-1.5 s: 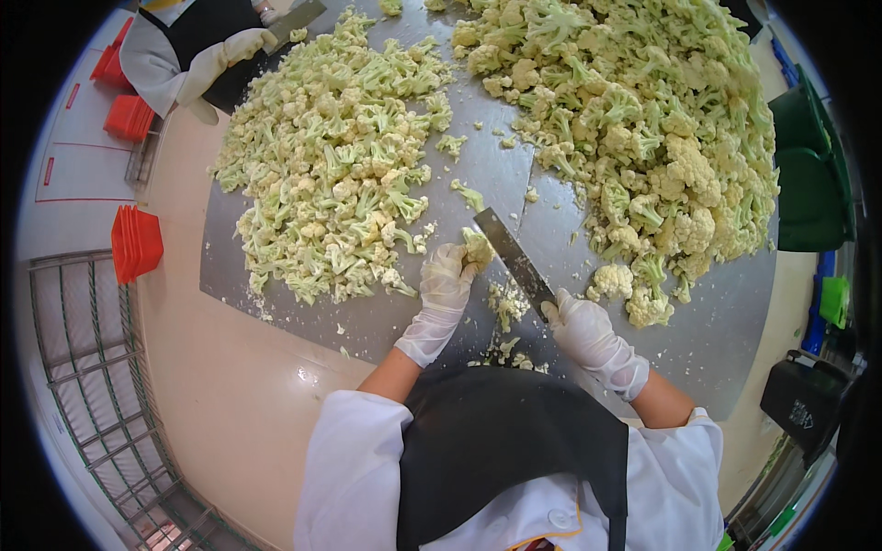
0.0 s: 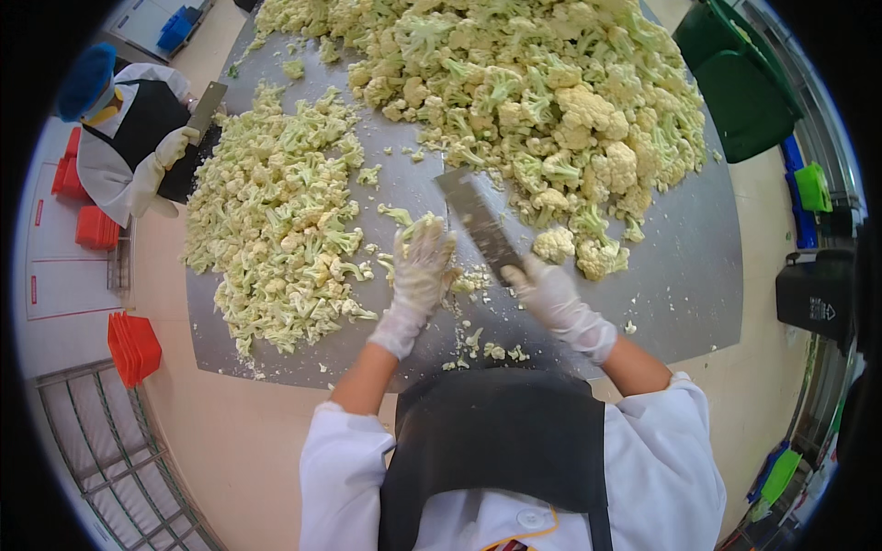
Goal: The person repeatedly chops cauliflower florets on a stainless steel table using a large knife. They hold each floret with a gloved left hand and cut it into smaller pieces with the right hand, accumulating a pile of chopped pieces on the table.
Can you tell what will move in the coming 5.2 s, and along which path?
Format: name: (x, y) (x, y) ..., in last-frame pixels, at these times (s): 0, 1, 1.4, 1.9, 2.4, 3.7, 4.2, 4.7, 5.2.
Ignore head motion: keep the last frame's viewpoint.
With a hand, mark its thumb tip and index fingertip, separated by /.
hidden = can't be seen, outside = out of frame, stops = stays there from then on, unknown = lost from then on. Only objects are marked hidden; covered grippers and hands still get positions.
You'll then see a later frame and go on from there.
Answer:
large cleaver knife: (482, 230) (507, 276) (479, 253) (478, 270) (521, 255) (530, 255) (534, 249) (560, 227) (526, 214)
cauliflower floret: (554, 244) (468, 263) (462, 259) (467, 247) (474, 255) (492, 207) (434, 206) hidden hidden
left hand: (435, 260)/(432, 230) (460, 260)/(449, 261) (455, 259)/(449, 260) (455, 262)/(450, 266) (467, 258)/(461, 242) (497, 234)/(492, 208) (467, 234)/(452, 206) (391, 197)/(383, 176) (448, 217)/(442, 201)
right hand: (508, 271)/(519, 268) (540, 315)/(553, 314) (511, 288)/(521, 285) (521, 306)/(527, 299) (545, 298)/(559, 298) (555, 295)/(566, 295) (550, 288)/(553, 294) (568, 267)/(572, 259) (542, 247)/(549, 245)

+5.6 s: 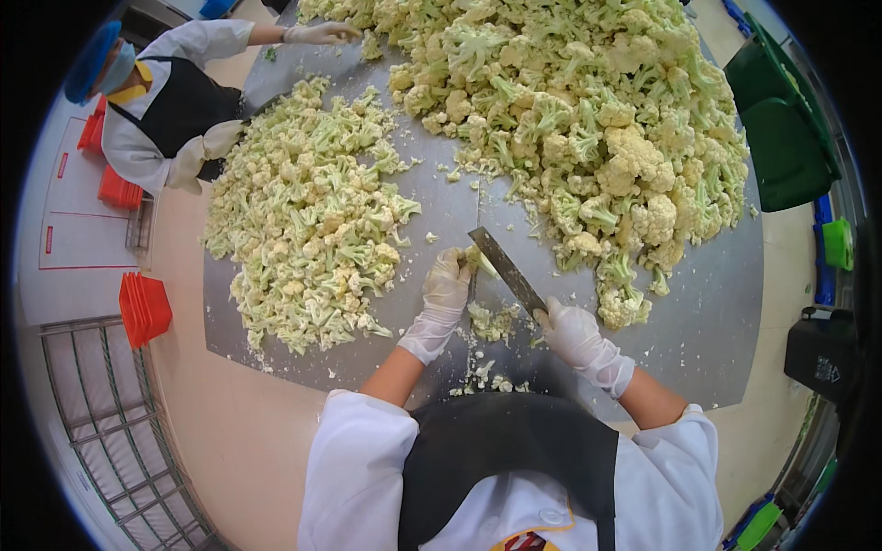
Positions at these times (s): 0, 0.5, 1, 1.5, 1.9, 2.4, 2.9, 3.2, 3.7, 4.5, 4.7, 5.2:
large cleaver knife: (510, 274) (498, 263) (569, 259) (570, 277) (539, 291) (553, 282) (509, 275) (494, 265) (524, 261) (516, 276) (554, 249) (566, 262)
cauliflower floret: hidden hidden hidden hidden hidden (474, 233) (469, 255) (472, 251) (471, 246) (499, 274) (512, 264) hidden
left hand: (472, 263)/(465, 254) (483, 265)/(475, 244) (475, 196)/(467, 188) (511, 163)/(503, 168) (559, 135)/(555, 89) (482, 239)/(460, 228) (467, 267)/(454, 254) (469, 265)/(456, 250) (467, 258)/(453, 255) (486, 277)/(488, 267) (518, 269)/(510, 239) (401, 211)/(391, 198)
right hand: (539, 313)/(551, 313) (524, 295)/(536, 292) (578, 302)/(588, 309) (579, 314)/(587, 321) (558, 330)/(568, 332) (564, 320)/(571, 321) (541, 319)/(553, 319) (524, 299)/(533, 296) (548, 294)/(561, 295) (544, 311)/(554, 308) (570, 294)/(574, 295) (579, 305)/(586, 311)

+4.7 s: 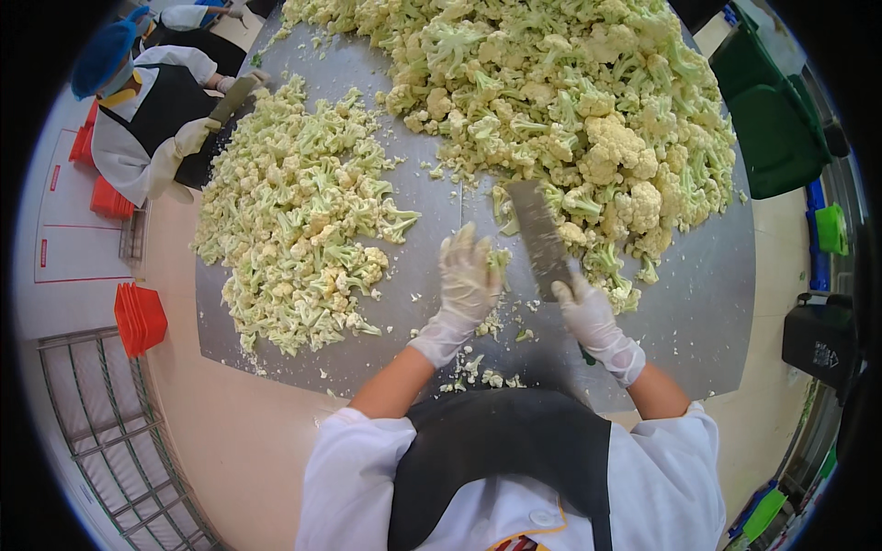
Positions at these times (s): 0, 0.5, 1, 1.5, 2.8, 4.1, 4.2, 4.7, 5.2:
large cleaver knife: (540, 241) (553, 254) (550, 248) (557, 267) (575, 262) (523, 293) (520, 298) (564, 253) (543, 250)
cauliflower floret: hidden hidden hidden hidden hidden (499, 284) (500, 285) (529, 267) hidden
left hand: (504, 263)/(494, 233) (387, 210)/(376, 197) (500, 157)/(479, 127) (521, 287)/(487, 241) (412, 214)/(385, 195) (492, 302)/(489, 291) (494, 301)/(491, 291) (533, 284)/(536, 259) (487, 205)/(489, 172)
right hand: (557, 285)/(562, 286) (568, 297)/(575, 302) (564, 291)/(570, 298) (574, 310)/(584, 312) (584, 301)/(592, 301) (553, 338)/(566, 335) (549, 341)/(560, 339) (577, 301)/(589, 306) (563, 298)/(572, 296)

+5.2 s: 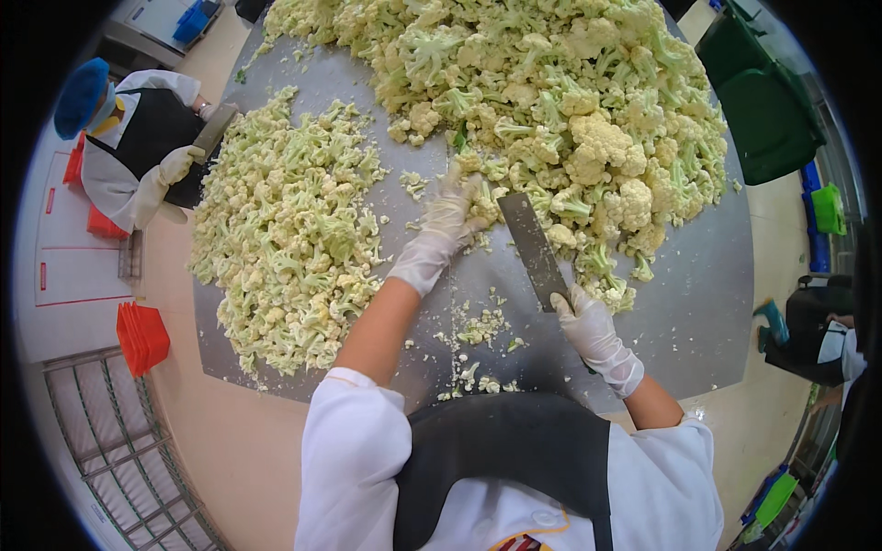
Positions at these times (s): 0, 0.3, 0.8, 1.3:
large cleaver knife: (535, 253) (561, 275) (486, 263) (478, 258)
cauliflower floret: (478, 204) (466, 259) stops
left hand: (476, 211)/(476, 178) (476, 267)/(461, 249) (455, 275)/(450, 262) (460, 268)/(454, 261)
right hand: (557, 301)/(567, 299) (577, 318)/(587, 319) (519, 304)/(533, 306) (503, 290)/(518, 290)

